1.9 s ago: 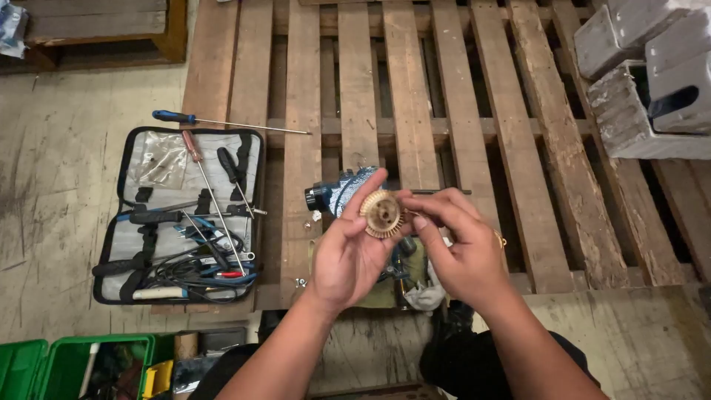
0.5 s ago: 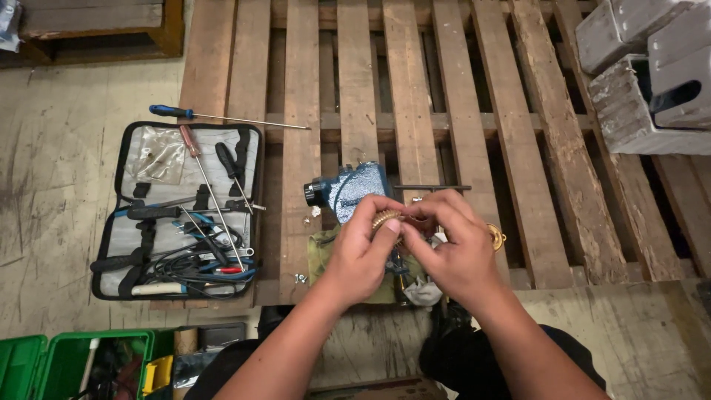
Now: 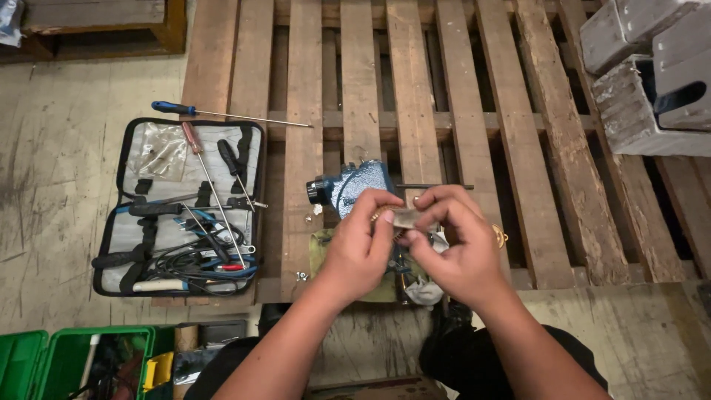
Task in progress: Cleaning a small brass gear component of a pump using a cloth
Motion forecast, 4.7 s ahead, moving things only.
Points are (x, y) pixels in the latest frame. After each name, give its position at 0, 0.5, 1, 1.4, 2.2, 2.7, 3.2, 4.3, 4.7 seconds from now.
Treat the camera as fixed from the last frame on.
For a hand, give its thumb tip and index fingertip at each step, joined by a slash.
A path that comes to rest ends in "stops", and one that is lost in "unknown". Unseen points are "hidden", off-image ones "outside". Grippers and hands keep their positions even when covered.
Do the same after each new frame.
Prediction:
round toothed brass gear: (382, 219) (398, 228) (405, 210) stops
small grey cloth scrap: (405, 218) (406, 224) (420, 208) (416, 211) (427, 196) (419, 204) hidden (424, 201) hidden
left hand: (386, 214)/(399, 205) (387, 250)/(396, 202) (396, 224)/(397, 193) (398, 226)/(400, 192) (394, 219)/(397, 187) (392, 221)/(387, 189) (396, 225)/(384, 199) (389, 221)/(380, 202) (391, 218)/(382, 198)
right hand: (411, 231)/(422, 227) (409, 223)/(407, 203) (420, 210)/(416, 189) (419, 209)/(413, 196) (430, 198)/(425, 196) (422, 209)/(433, 201) (417, 212)/(408, 197) (431, 206)/(422, 195) (425, 213)/(416, 204)

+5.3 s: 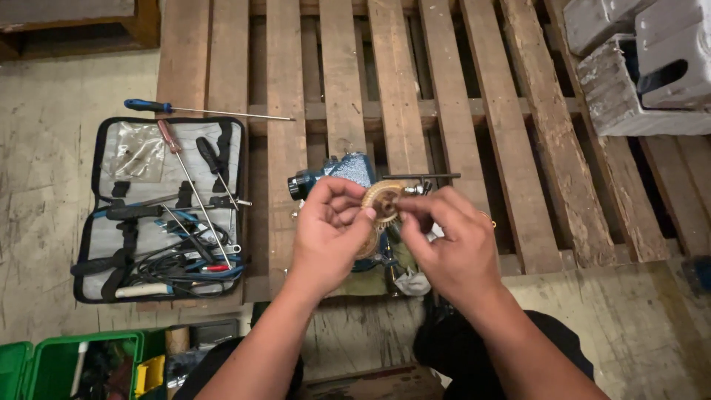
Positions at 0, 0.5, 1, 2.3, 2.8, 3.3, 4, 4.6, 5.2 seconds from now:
round toothed brass gear: (383, 203) (372, 200) (363, 209) (376, 216) (372, 216) (366, 214) (366, 215) (380, 213) (386, 218)
small grey cloth scrap: hidden hidden hidden (398, 204) (393, 209) (385, 217) (389, 204) (387, 201) (391, 193)
left hand: (370, 211)/(360, 193) (360, 210)/(346, 188) (368, 221)/(369, 178) (378, 214)/(388, 192) (376, 214)/(386, 196) (370, 210)/(377, 191) (370, 203)/(370, 189) (372, 202)/(377, 192) (380, 213)/(380, 199)
right hand: (405, 213)/(397, 206) (419, 210)/(414, 201) (398, 211)/(394, 193) (399, 212)/(409, 198) (395, 216)/(403, 201) (394, 219)/(398, 215) (384, 212)/(383, 202) (396, 202)/(383, 202) (399, 197)/(391, 209)

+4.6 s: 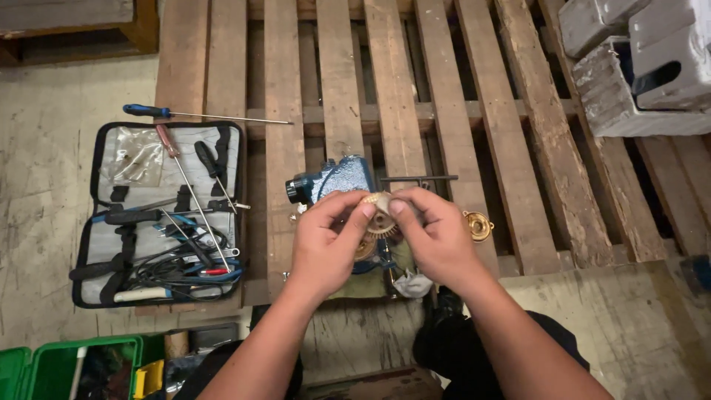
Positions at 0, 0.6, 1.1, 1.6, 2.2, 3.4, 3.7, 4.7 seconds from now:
small grey cloth scrap: (384, 203) (389, 195) (389, 201) (389, 187) (392, 191) (385, 185) (399, 186) (387, 197)
left hand: (369, 204)/(374, 195) (377, 215)/(377, 201) (368, 206)/(368, 195) (374, 211)/(374, 197) (369, 208)/(366, 193) (371, 207)/(372, 204) (351, 198)/(352, 196) (364, 207)/(367, 201)
right hand: (394, 204)/(381, 205) (396, 199)/(388, 211) (393, 204)/(380, 209) (398, 194)/(395, 183) (393, 198)/(392, 188) (390, 197)/(388, 210) (398, 195)/(398, 182) (386, 204)/(389, 221)

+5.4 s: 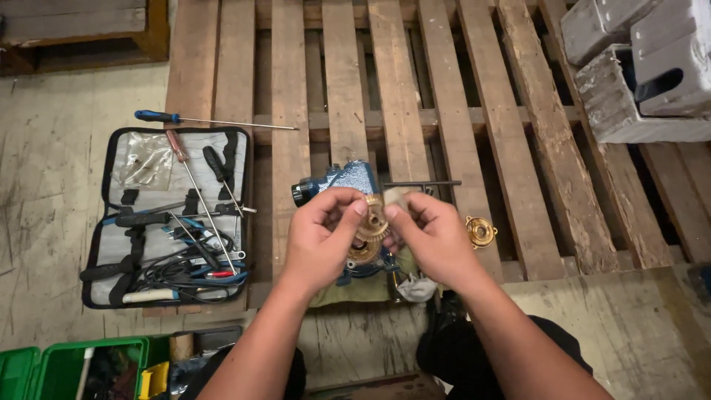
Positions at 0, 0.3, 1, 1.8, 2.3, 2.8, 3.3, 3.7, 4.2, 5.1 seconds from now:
round toothed brass gear: (371, 219) (368, 213) (392, 204) (397, 230) (368, 232) (367, 233) (368, 236) (369, 235) (368, 236) (375, 245)
small grey cloth scrap: (393, 199) (401, 187) (414, 191) (413, 194) (387, 212) (386, 210) (389, 205) (388, 204) (383, 214) (377, 209)
left hand: (359, 202)/(365, 199) (355, 202)/(358, 196) (385, 191)/(387, 185) (386, 201)/(388, 219) (359, 204)/(355, 227) (359, 203)/(358, 228) (359, 209)/(362, 231) (354, 207)/(366, 229) (354, 207)/(364, 230) (353, 214)/(375, 243)
right hand: (388, 208)/(387, 222) (397, 195)/(399, 192) (411, 199)/(408, 201) (408, 201)/(411, 220) (383, 223)/(379, 218) (381, 218)/(381, 224) (383, 212)/(391, 232) (383, 214)/(376, 225) (376, 224)/(378, 233) (375, 218)/(389, 244)

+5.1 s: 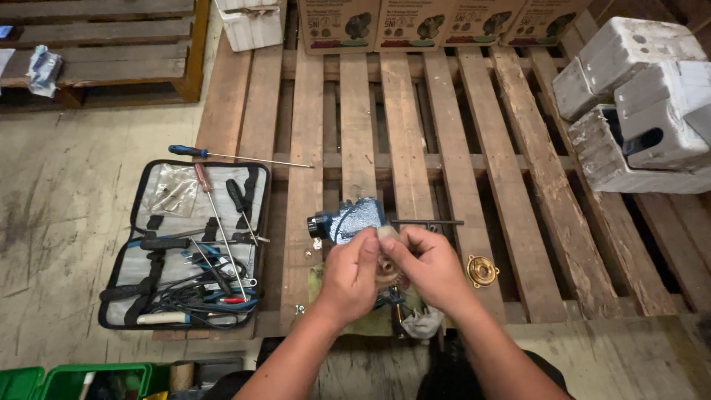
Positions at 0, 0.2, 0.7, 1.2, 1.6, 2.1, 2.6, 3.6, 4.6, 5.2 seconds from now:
round toothed brass gear: (384, 264) (380, 258) (385, 263) (381, 254) (375, 234) (382, 240) (380, 242) (382, 245) stops
small grey cloth scrap: (387, 233) (390, 233) (388, 230) (394, 219) (401, 220) (395, 225) (390, 229) (381, 242) (404, 227) (385, 238)
left hand: (367, 236)/(384, 263) (351, 226)/(388, 257) (368, 229)/(383, 262) (364, 219)/(375, 252) (355, 218)/(369, 238) (372, 228)/(378, 237) (364, 227)/(371, 235) (362, 225)/(372, 240) (362, 227)/(374, 245) (364, 227)/(377, 246)
right hand: (385, 241)/(396, 265) (385, 238)/(398, 262) (387, 237)/(398, 260) (397, 225)/(395, 255) (407, 228)/(404, 212) (397, 231)/(389, 220) (391, 236)/(386, 231) (376, 248)/(380, 230) (404, 227)/(401, 219) (383, 245)/(389, 225)

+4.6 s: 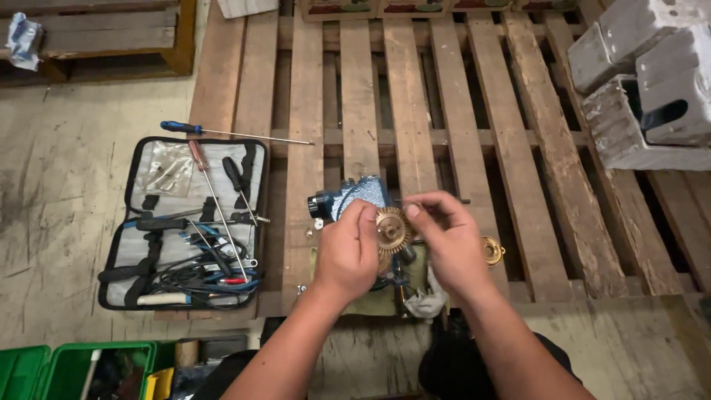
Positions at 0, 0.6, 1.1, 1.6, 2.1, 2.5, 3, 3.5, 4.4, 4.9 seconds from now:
small grey cloth scrap: (410, 208) (390, 219) (393, 221) (394, 217) (393, 212) (392, 214) (398, 209) (388, 215) (388, 209) (387, 219)
left hand: (366, 209)/(378, 227) (368, 208)/(381, 228) (369, 216)/(379, 226) (371, 214)/(381, 228) (372, 214)/(381, 224) (364, 209)/(377, 222) (382, 217)/(386, 227) (359, 206)/(374, 222) (366, 211)/(376, 223) (365, 211)/(373, 223)
right hand: (410, 207)/(407, 199) (387, 227)/(393, 205) (388, 232)/(387, 205) (390, 222)/(387, 205) (392, 221)/(390, 206) (386, 223)/(385, 202) (395, 219)/(390, 210) (384, 227)/(383, 202) (387, 219)/(383, 204) (382, 224)/(379, 201)

